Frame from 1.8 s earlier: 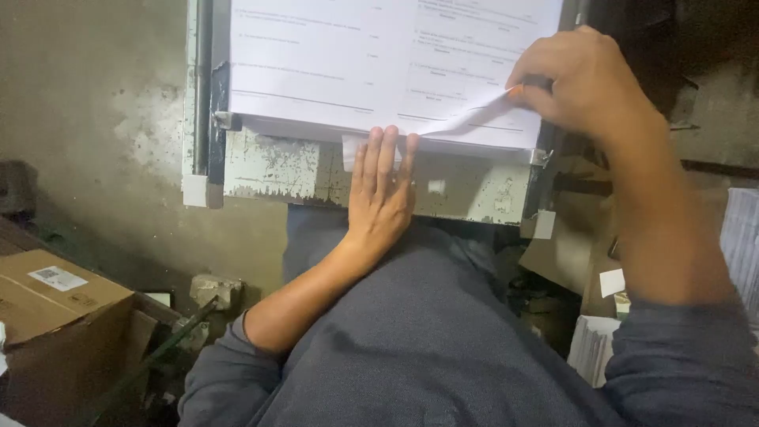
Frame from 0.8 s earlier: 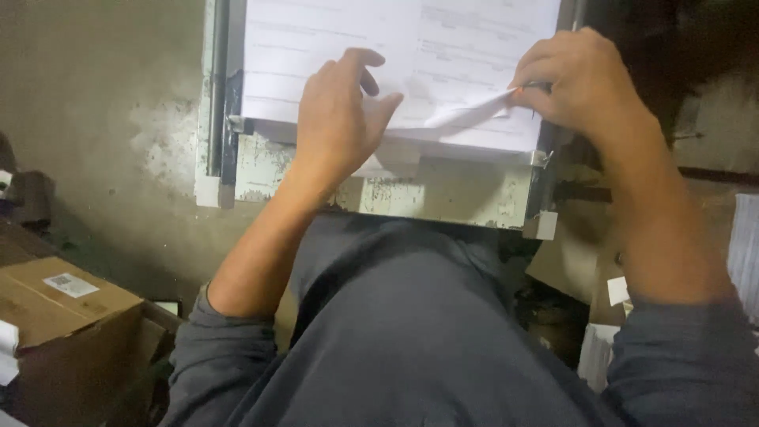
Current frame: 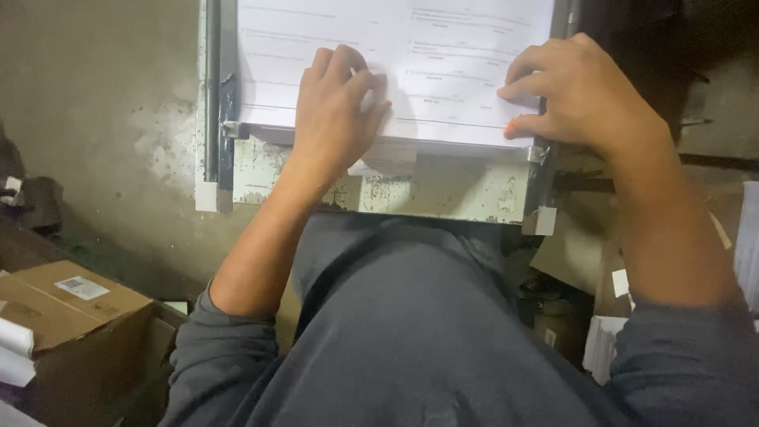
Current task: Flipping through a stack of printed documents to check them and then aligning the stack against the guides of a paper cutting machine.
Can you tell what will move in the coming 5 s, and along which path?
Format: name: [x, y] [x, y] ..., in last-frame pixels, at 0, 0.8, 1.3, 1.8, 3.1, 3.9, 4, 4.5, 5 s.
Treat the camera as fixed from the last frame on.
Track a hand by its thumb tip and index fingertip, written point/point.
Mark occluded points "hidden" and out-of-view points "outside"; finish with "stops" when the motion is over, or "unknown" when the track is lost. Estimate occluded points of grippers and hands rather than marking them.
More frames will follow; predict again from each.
stack of printed white sheets: [391, 65] [395, 21] [400, 44] [395, 51] [392, 71] stops
left hand: [383, 97]/[378, 93] [387, 98]/[399, 78] [419, 130]/[392, 76] [411, 122]/[393, 72] [416, 124]/[402, 78] [419, 129]/[411, 75] [418, 129]/[415, 65] [422, 135]/[414, 71] [418, 127]/[413, 78]
right hand: [508, 134]/[510, 107] [509, 137]/[507, 105] [508, 95]/[514, 91] [505, 110]/[518, 89] [507, 99]/[514, 95] [505, 105]/[514, 98] [503, 111]/[512, 96] [502, 106]/[505, 97] [507, 101]/[514, 99]

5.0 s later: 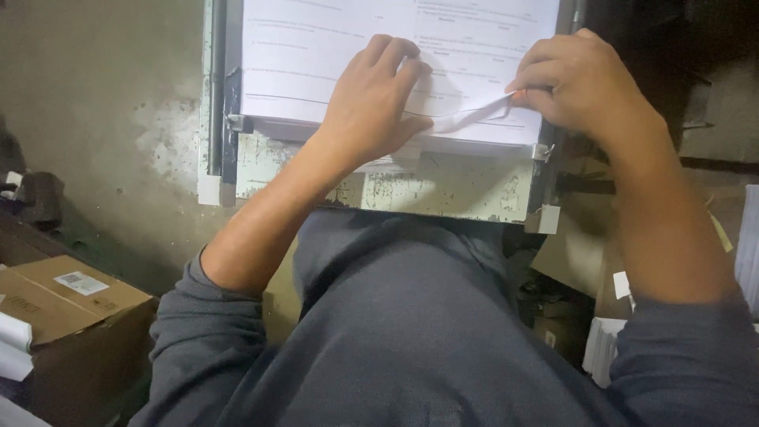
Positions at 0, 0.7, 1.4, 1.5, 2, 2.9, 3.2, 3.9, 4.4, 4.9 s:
left hand: [424, 122]/[420, 72] [427, 121]/[424, 68] [431, 125]/[427, 61] [436, 127]/[425, 64] [427, 132]/[427, 74] [436, 122]/[428, 82] [443, 118]/[433, 77] [445, 128]/[433, 70] [434, 122]/[434, 78] [440, 128]/[436, 63]
right hand: [514, 98]/[521, 96] [515, 90]/[520, 88] [504, 121]/[513, 94] [506, 96]/[515, 89] [512, 99]/[516, 70] [505, 129]/[515, 103] [503, 95]/[515, 91] [505, 117]/[515, 103] [509, 97]/[520, 93] [505, 109]/[511, 97]

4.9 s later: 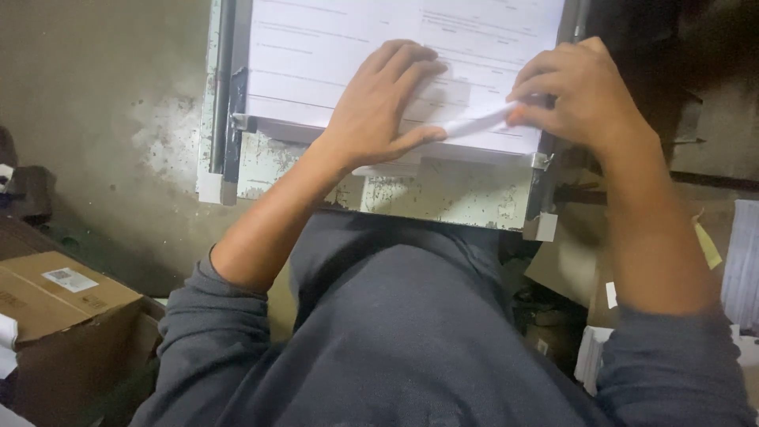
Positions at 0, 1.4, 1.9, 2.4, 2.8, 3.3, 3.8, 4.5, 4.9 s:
left hand: [447, 135]/[443, 72] [440, 140]/[442, 80] [442, 126]/[437, 84] [448, 133]/[445, 75] [436, 133]/[452, 68] [429, 121]/[450, 60] [460, 140]/[455, 53] [465, 129]/[461, 43] [436, 135]/[455, 46]
right hand: [508, 120]/[514, 108] [513, 106]/[516, 102] [507, 125]/[513, 106] [514, 98]/[518, 101] [516, 147]/[521, 123] [519, 107]/[517, 91] [502, 116]/[514, 109] [512, 115]/[514, 108] [510, 120]/[518, 94]

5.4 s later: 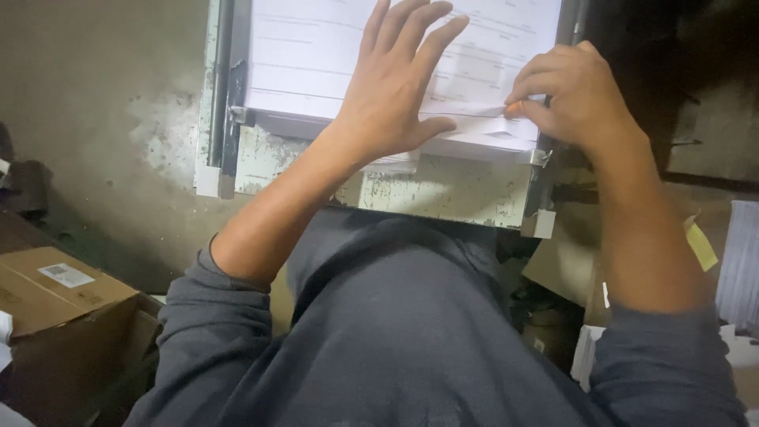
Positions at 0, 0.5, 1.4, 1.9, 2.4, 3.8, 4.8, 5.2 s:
left hand: [455, 126]/[462, 22] [440, 128]/[458, 25] [451, 136]/[468, 27] [458, 129]/[465, 30] [438, 121]/[455, 34] [435, 120]/[438, 38] [439, 125]/[436, 45] [452, 123]/[446, 35]
right hand: [509, 105]/[515, 108] [515, 111]/[519, 93] [520, 105]/[510, 102] [523, 97]/[509, 99] [526, 114]/[531, 97] [520, 94]/[517, 84] [522, 133]/[516, 90] [515, 102]/[514, 96]

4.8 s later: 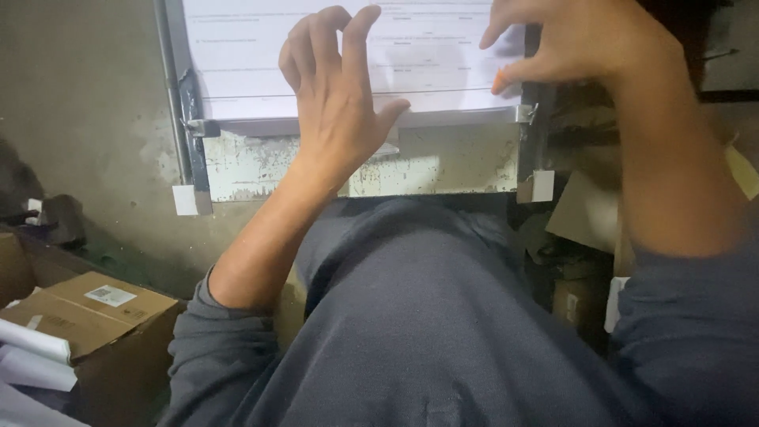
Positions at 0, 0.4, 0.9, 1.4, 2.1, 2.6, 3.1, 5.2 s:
left hand: [404, 100]/[370, 14] [416, 96]/[375, 1] [406, 137]/[397, 110] [401, 162]/[380, 108] [405, 167]/[390, 116] [408, 168]/[391, 119] [404, 167]/[385, 112] [390, 162]/[382, 115]
right hand: [498, 92]/[486, 43] [486, 57]/[485, 50] [484, 48]/[483, 42] [495, 62]/[488, 28] [488, 70]/[483, 31] [480, 51]/[483, 49] [490, 79]/[482, 42] [493, 93]/[476, 46]

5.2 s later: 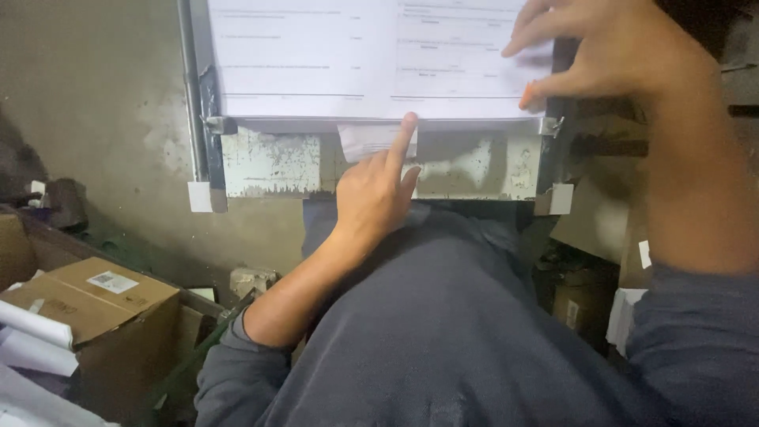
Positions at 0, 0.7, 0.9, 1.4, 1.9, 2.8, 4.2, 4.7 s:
stack of printed white sheets: [382, 53] [382, 54] [380, 54] [392, 47] [504, 101] [458, 51] [372, 60] [374, 57]
left hand: [411, 167]/[409, 121] [410, 164]/[404, 120] [413, 164]/[403, 118] [415, 177]/[411, 132] [479, 260]/[496, 213] [450, 169]/[452, 121] [389, 153]/[379, 114] [392, 154]/[380, 118]
right hand: [525, 105]/[510, 56] [523, 85]/[523, 47] [518, 88]/[512, 49] [523, 89]/[529, 52] [568, 207]/[572, 199] [556, 87]/[558, 83] [515, 43]/[507, 38] [508, 58]/[505, 48]

